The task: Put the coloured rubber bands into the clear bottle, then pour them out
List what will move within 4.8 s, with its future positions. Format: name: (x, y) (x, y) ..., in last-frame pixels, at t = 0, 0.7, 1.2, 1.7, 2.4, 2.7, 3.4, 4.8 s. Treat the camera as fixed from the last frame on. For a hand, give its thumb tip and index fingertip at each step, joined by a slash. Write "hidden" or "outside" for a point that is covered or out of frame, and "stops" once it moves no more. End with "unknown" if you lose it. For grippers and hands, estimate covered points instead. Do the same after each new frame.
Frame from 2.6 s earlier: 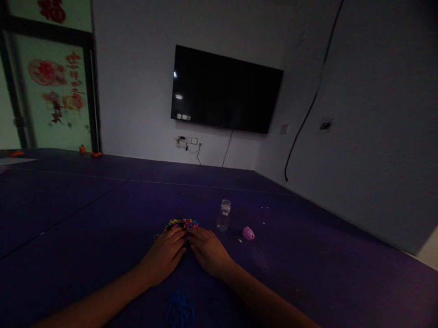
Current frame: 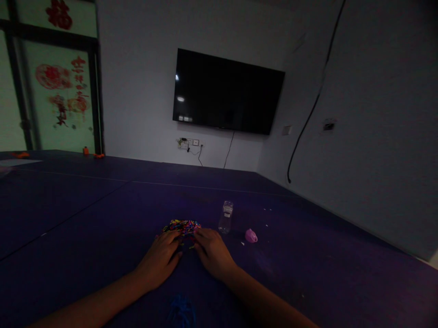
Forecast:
left hand: (179, 254)/(185, 245) (179, 254)/(185, 249) (179, 250)/(188, 241) (178, 250)/(188, 237) (178, 251)/(187, 239) (178, 251)/(188, 239) (178, 250)/(188, 239) (176, 243)/(186, 238)
right hand: (196, 246)/(191, 236) (196, 249)/(188, 245) (198, 248)/(190, 244) (198, 244)/(189, 237) (195, 249)/(188, 243) stops

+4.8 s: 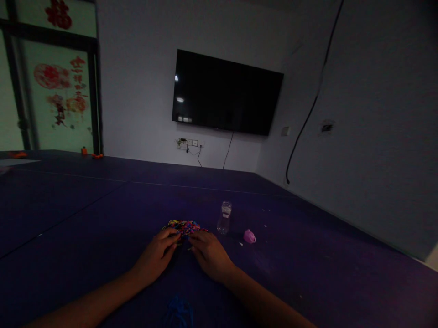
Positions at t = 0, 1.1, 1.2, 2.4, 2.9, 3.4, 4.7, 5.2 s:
blue rubber band: hidden (182, 238) (183, 239) (182, 245) (180, 247) (186, 272) hidden hidden
left hand: (174, 243)/(184, 238) (175, 243)/(181, 246) (176, 243)/(181, 244) (179, 245)/(177, 256) (177, 248)/(180, 254) (188, 279)/(182, 280) (174, 241)/(177, 244) (169, 246)/(179, 241)
right hand: (193, 250)/(185, 244) (193, 253)/(183, 243) (193, 253)/(182, 242) (189, 260)/(178, 252) (190, 260)/(177, 254) (191, 287)/(188, 289) (196, 282)/(196, 297) (196, 294)/(198, 309)

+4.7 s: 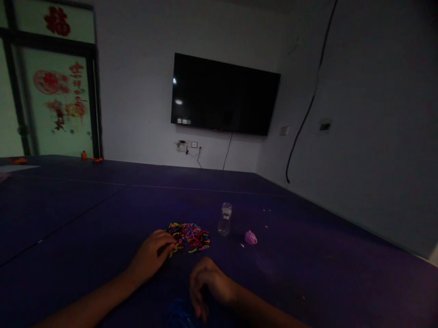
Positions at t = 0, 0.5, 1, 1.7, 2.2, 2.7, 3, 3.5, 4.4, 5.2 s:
left hand: (175, 244)/(178, 247) (171, 249)/(181, 244) (167, 249)/(181, 248) (173, 247)/(184, 247) (171, 246)/(181, 250) (171, 248)/(184, 245) (169, 251)/(185, 250) (174, 250)/(187, 247) (174, 256)/(188, 236) (175, 253)/(188, 237)
right hand: (198, 286)/(199, 301) (198, 298)/(200, 314) (196, 254)/(188, 256) (186, 259)/(180, 244) (187, 259)/(182, 250) (191, 255)/(184, 251) (192, 253)/(183, 245) (191, 256)/(181, 245) (191, 257)/(181, 246) (191, 260)/(177, 247)

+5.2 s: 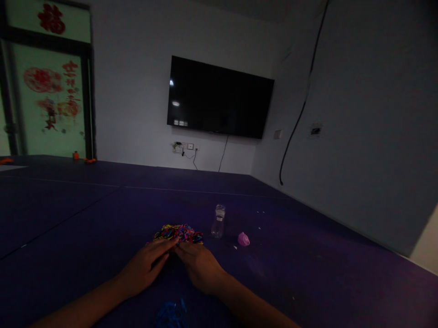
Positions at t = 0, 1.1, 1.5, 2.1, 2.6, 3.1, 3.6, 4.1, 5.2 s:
left hand: (167, 256)/(180, 240) (163, 250)/(173, 238) (164, 248)/(171, 239) (167, 248)/(174, 237) (165, 248)/(176, 241) (163, 248)/(175, 249) (166, 250)/(174, 253) (164, 248)/(172, 248) (163, 252)/(177, 250)
right hand: (183, 263)/(169, 250) (182, 291)/(169, 308) (183, 303)/(170, 309) (191, 246)/(183, 235) (186, 252)/(181, 238) (187, 254)/(177, 250) (199, 244)/(192, 235) (204, 244)/(195, 245) (202, 249)/(191, 248)

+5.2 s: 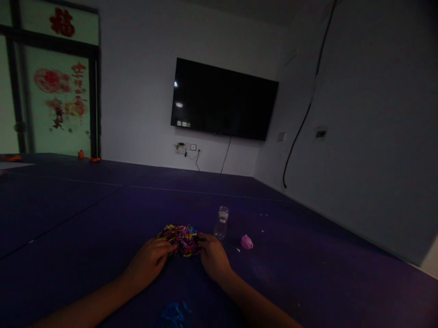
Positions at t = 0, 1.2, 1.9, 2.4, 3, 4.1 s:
left hand: (166, 252)/(180, 251) (168, 254)/(177, 254) (169, 254)/(177, 256) (167, 252)/(176, 253) (164, 256)/(171, 261) (165, 254)/(165, 262)
right hand: (205, 250)/(193, 249) (205, 246)/(193, 241) (203, 246)/(192, 240) (203, 245)/(195, 246) (205, 246)/(193, 243) (204, 251)/(194, 248)

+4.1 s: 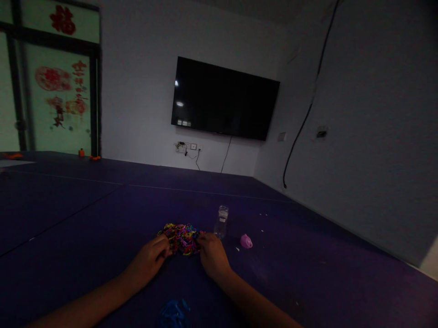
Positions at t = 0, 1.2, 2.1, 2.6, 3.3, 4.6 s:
left hand: (165, 252)/(165, 261) (170, 252)/(163, 260) (176, 261)/(163, 264) (169, 256)/(168, 261) (177, 264)/(182, 260) (169, 266)/(177, 268)
right hand: (204, 250)/(193, 247) (203, 247)/(191, 244) (201, 246)/(191, 239) (195, 248)/(188, 250) (182, 262)/(176, 266) (176, 270)/(177, 271)

